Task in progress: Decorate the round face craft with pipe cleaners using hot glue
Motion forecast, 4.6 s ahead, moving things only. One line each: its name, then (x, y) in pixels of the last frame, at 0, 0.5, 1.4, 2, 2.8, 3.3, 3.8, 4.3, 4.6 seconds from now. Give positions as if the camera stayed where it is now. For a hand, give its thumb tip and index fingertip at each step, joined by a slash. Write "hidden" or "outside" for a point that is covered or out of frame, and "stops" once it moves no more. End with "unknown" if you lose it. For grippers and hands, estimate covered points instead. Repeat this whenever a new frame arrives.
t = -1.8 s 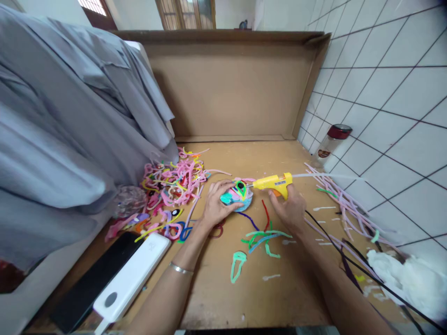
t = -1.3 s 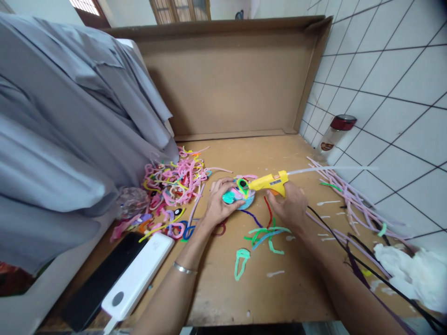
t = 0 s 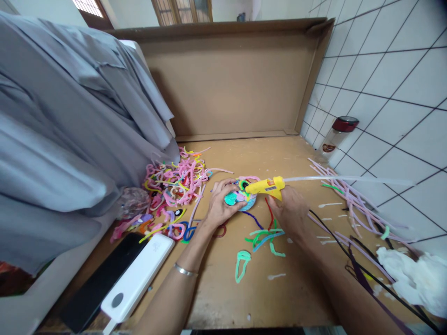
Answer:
yellow hot glue gun: (268, 186) (268, 186) (269, 187) (270, 185) (268, 187) (270, 185) (296, 174) (306, 183) (308, 180)
right hand: (271, 194)/(275, 194) (274, 194)/(275, 194) (275, 194)/(276, 195) (275, 193)/(277, 194) (274, 194)/(276, 195) (274, 194)/(276, 195) (290, 183)/(301, 180) (303, 187)/(314, 186) (306, 185)/(316, 183)

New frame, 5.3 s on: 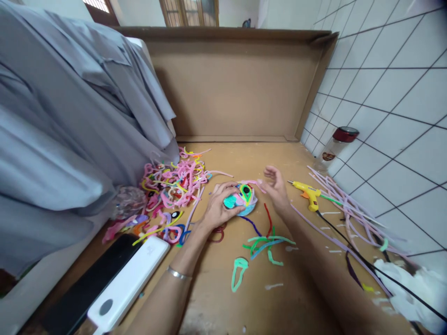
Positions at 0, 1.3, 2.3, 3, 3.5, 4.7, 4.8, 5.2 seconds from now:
round pipe cleaner face craft: (242, 197) (243, 199) (238, 200) (239, 201) (239, 200) (246, 190) stops
left hand: (244, 208)/(241, 194) (245, 212)/(239, 189) (235, 204)/(237, 192) (233, 206)/(238, 193) (232, 204)/(234, 194) (236, 192)/(234, 184) (238, 190)/(237, 183) (239, 193)/(238, 184)
right hand: (260, 180)/(266, 168) (246, 194)/(244, 190) (242, 197)/(243, 194) (243, 198)/(243, 194) (239, 199)/(241, 197) (254, 194)/(257, 184) (254, 195)/(258, 185) (255, 190)/(259, 183)

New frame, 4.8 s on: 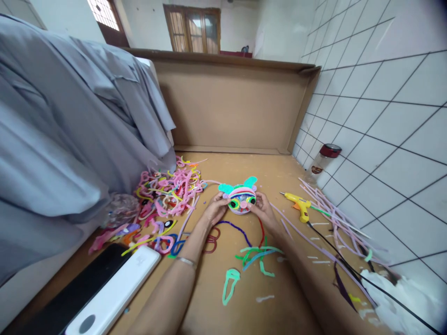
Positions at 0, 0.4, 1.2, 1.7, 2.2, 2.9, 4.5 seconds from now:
left hand: (233, 200)/(232, 192) (233, 203)/(233, 193) (238, 205)/(241, 192) (236, 203)/(240, 190) (234, 199)/(233, 191) (234, 198)/(234, 194) (229, 196)/(231, 193)
right hand: (247, 204)/(252, 195) (249, 199)/(253, 193) (239, 202)/(254, 193) (240, 202)/(254, 193) (251, 195)/(256, 186) (245, 201)/(258, 187) (256, 194)/(253, 189)

